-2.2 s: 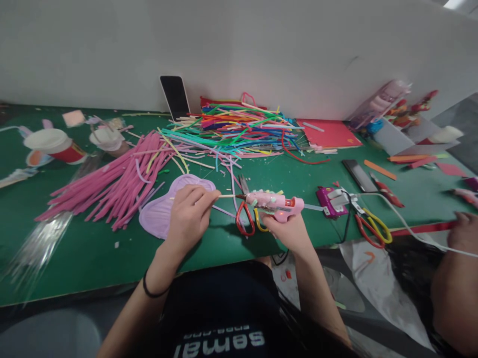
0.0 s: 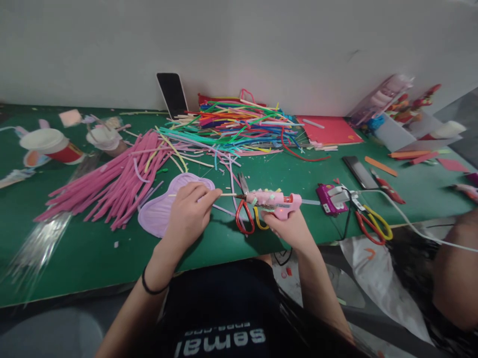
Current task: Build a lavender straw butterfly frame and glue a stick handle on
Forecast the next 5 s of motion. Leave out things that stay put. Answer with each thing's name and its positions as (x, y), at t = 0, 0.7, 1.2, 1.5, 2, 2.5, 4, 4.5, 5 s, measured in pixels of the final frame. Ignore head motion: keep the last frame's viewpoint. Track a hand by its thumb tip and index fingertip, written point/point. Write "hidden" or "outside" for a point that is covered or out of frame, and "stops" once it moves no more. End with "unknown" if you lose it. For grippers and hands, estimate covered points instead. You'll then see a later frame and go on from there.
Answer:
pink hot glue gun: (274, 200) (274, 199) (275, 189) (271, 195) stops
wooden stick: (223, 194) (222, 195) (216, 190) (213, 197) (280, 192) (293, 178) (261, 172) (252, 178) (236, 224)
lavender butterfly frame: (167, 205) (167, 205) (167, 205) (167, 205) (178, 212) (176, 213) (218, 189) (218, 186) (182, 198)
left hand: (213, 199)/(222, 194) (212, 200)/(222, 195) (220, 195)/(226, 195) (214, 186)/(224, 186) (206, 182)/(207, 176) (195, 187)/(184, 177) (220, 193)/(213, 194) (219, 199)/(219, 201) (204, 212)/(207, 215)
right hand: (264, 215)/(265, 218) (263, 214)/(260, 213) (274, 194)/(279, 190) (270, 203)/(271, 192) (271, 197)/(272, 184) (299, 177)/(290, 176) (245, 176)/(238, 178) (236, 182)/(232, 184) (231, 225)/(230, 222)

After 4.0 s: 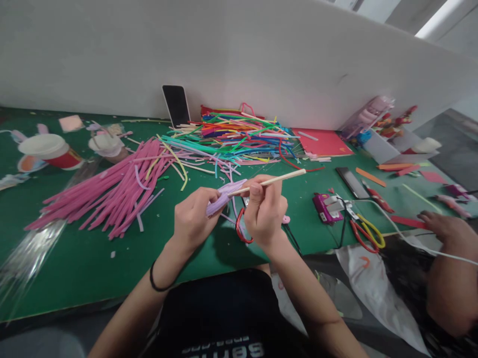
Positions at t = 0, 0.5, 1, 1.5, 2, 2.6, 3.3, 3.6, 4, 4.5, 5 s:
wooden stick: (267, 183) (258, 188) (240, 232) (241, 231) (241, 229) (240, 228) (238, 227) (237, 228) (240, 227) (226, 249) (221, 243)
lavender butterfly frame: (223, 198) (223, 195) (186, 205) (184, 206) (184, 207) (182, 207) (181, 207) (181, 206) (181, 206) (177, 209) (177, 209)
left hand: (224, 201)/(218, 203) (223, 208)/(223, 209) (207, 220)/(210, 223) (206, 226)/(208, 227) (205, 228)/(209, 227) (205, 228)/(209, 227) (204, 227)/(209, 227) (205, 227)/(209, 222) (206, 227)/(212, 212) (204, 242)/(210, 224) (210, 235)/(214, 225)
right hand: (253, 187)/(245, 188) (244, 192)/(239, 194) (235, 233)/(234, 231) (233, 230)/(232, 231) (232, 229)/(233, 231) (232, 227)/(232, 230) (230, 227)/(230, 230) (229, 229)/(230, 231) (232, 234)/(232, 225) (249, 251)/(247, 242) (219, 246)/(221, 230)

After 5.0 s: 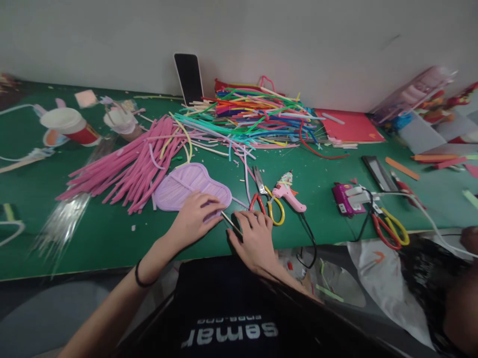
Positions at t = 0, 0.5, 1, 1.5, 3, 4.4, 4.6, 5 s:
wooden stick: (233, 226) (231, 222) (231, 220) (230, 219) (228, 218) (211, 170) (226, 156) (220, 149)
lavender butterfly frame: (190, 190) (190, 190) (190, 190) (190, 190) (190, 190) (203, 157) (200, 157) (205, 160)
left hand: (223, 217)/(227, 208) (225, 216)/(227, 212) (226, 215)/(225, 214) (219, 210)/(221, 209) (220, 210)/(219, 212) (203, 166)/(208, 153) (203, 131)/(207, 124) (206, 132)/(208, 128)
right hand: (231, 229)/(234, 213) (233, 225)/(231, 218) (234, 222)/(229, 221) (234, 222)/(229, 220) (234, 223)/(226, 220) (270, 195)/(276, 177) (221, 178)/(235, 158) (221, 173)/(233, 160)

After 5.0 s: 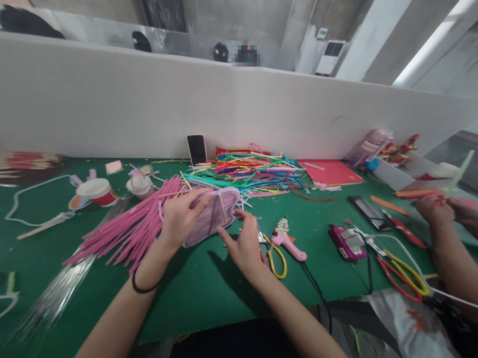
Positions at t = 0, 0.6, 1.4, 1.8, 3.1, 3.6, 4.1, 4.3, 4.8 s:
wooden stick: (223, 209) (238, 208) (288, 209) (272, 202) (241, 181) (239, 178) (234, 177) (235, 176) (231, 177)
lavender butterfly frame: (209, 216) (216, 220) (225, 220) (226, 225) (221, 221) (218, 219) (220, 219) stops
left hand: (211, 197)/(213, 192) (216, 203)/(218, 197) (235, 217)/(234, 215) (235, 221)/(236, 219) (229, 216)/(231, 213) (226, 213)/(227, 208) (222, 210)/(228, 209) (223, 211)/(228, 210) (221, 209)/(224, 210)
right hand: (223, 227)/(233, 214) (236, 216)/(236, 213) (268, 211)/(256, 209) (251, 212)/(244, 213) (232, 197)/(231, 203) (228, 192)/(226, 198) (225, 192)/(225, 198) (226, 191)/(225, 197) (221, 193)/(221, 199)

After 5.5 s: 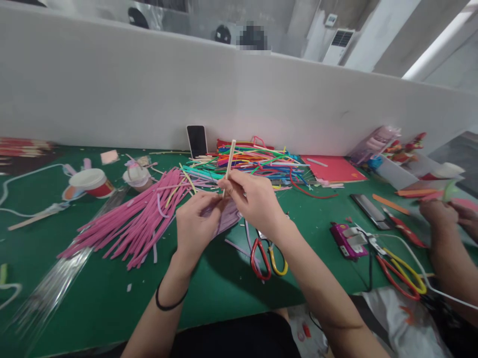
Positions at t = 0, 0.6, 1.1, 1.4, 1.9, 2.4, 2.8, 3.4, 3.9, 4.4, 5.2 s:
wooden stick: (229, 167) (219, 167) (229, 177) (231, 174) (232, 174) (232, 174) (227, 178) (229, 168) (228, 170) (227, 171) (216, 166)
left hand: (224, 201)/(226, 202) (220, 197)/(220, 199) (228, 200)/(228, 204) (228, 204)/(229, 206) (226, 205)/(226, 207) (227, 201)/(227, 203) (226, 197)/(228, 202) (225, 197)/(227, 200) (226, 198)/(226, 200) (225, 200)/(225, 200) (218, 201)/(215, 195)
right hand: (220, 183)/(223, 193) (231, 160)/(232, 160) (218, 162)/(215, 162) (220, 164)/(219, 147) (237, 162)/(239, 159) (246, 173)/(241, 177) (231, 160)/(229, 170) (224, 160)/(220, 157) (231, 144)/(217, 154) (212, 164)/(210, 172) (244, 168)/(243, 170)

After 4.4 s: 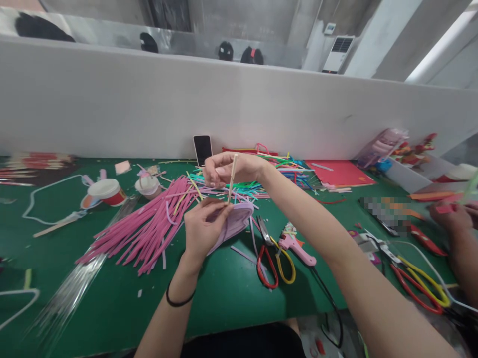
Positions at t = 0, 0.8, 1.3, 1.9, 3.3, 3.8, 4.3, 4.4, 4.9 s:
wooden stick: (232, 179) (222, 175) (223, 176) hidden (225, 175) (227, 175) (229, 179) (231, 182) (235, 191)
lavender butterfly frame: (233, 221) (227, 223) (229, 224) (240, 223) (234, 223) (234, 222) (235, 224) (236, 225) (239, 230)
left hand: (232, 207)/(231, 207) (225, 208)/(222, 203) (226, 207)/(224, 208) (238, 212)/(236, 214) (230, 205)/(228, 207) (230, 206)/(229, 208) (231, 210)/(229, 212) (232, 211)/(229, 214) (233, 218)/(230, 221)
right hand: (219, 174)/(217, 181) (248, 177)/(248, 179) (247, 185)/(246, 186) (217, 183)/(225, 185) (234, 176)/(231, 185) (225, 173)/(200, 165) (226, 189)/(211, 170) (232, 193)/(217, 181) (242, 191)/(230, 188)

